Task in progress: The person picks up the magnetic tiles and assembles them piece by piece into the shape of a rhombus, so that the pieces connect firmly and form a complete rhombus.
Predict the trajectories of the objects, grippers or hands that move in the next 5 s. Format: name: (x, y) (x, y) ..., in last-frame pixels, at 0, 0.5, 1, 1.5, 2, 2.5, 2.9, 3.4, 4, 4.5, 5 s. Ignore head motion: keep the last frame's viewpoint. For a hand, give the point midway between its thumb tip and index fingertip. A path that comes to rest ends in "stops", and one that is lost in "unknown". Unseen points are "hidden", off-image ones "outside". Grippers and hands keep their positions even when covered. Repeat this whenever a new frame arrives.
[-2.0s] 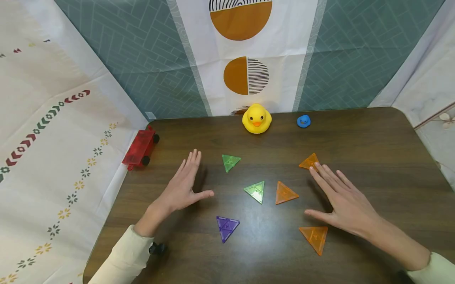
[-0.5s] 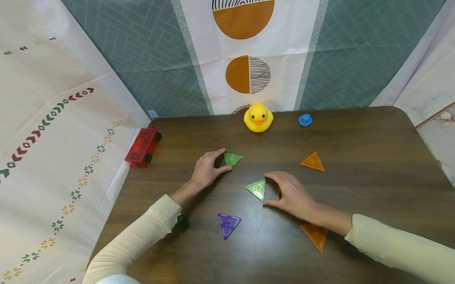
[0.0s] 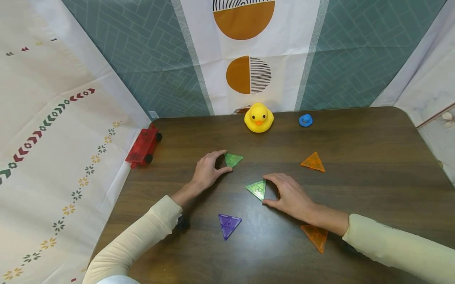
green triangular magnetic tile: (232, 159) (232, 159) (232, 158) (231, 158) (231, 159) (234, 161) (243, 167) (250, 174) (252, 177) stops
left hand: (227, 160) (227, 160) (227, 158) (225, 156) (225, 156) (228, 159) (237, 164) (244, 172) (247, 177) (249, 178) (251, 179)

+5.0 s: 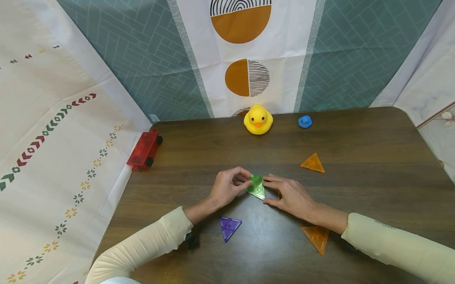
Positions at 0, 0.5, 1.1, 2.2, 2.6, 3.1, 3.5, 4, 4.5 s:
left hand: (250, 181) (249, 181) (248, 180) (233, 204) (229, 220) (228, 230) (229, 232) (229, 230) (229, 224)

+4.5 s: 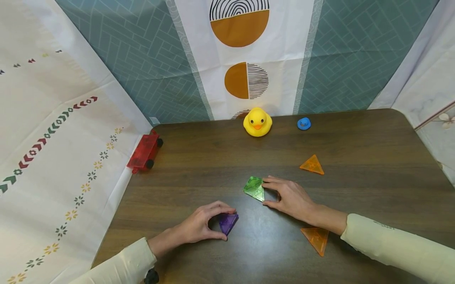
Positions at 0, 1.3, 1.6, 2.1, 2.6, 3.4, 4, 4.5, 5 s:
purple triangular magnetic tile: (227, 222) (228, 223) (229, 223) (232, 216) (243, 203) (253, 196) stops
left hand: (229, 226) (225, 219) (224, 220) (226, 212) (236, 201) (247, 196) stops

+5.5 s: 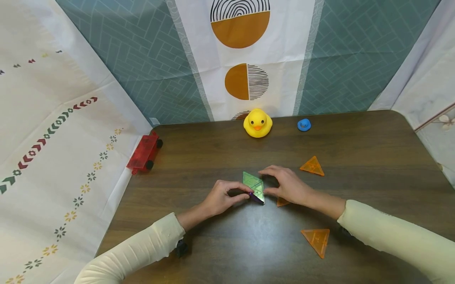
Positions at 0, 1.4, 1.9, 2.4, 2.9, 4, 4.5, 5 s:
right hand: (259, 183) (245, 179) (245, 178) (245, 178) (249, 184) (251, 189) stops

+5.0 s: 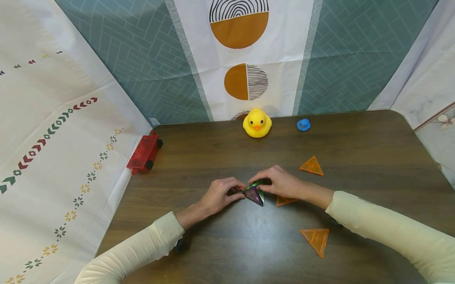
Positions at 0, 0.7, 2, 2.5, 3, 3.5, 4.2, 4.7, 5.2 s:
left hand: (243, 194) (243, 194) (248, 174) (262, 181) (278, 202) (281, 213) unknown
right hand: (251, 186) (254, 185) (302, 162) (310, 160) stops

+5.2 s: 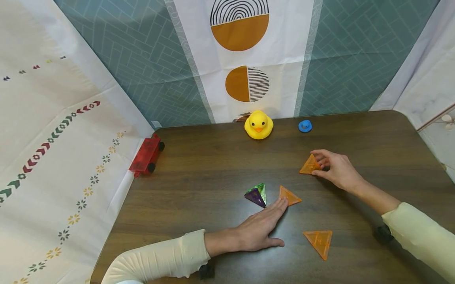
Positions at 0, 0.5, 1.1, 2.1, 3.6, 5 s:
orange triangular magnetic tile: (310, 166) (309, 166) (306, 166) (296, 180) (291, 189) (290, 190)
right hand: (311, 163) (312, 164) (310, 168) (300, 185) (295, 192) (290, 190)

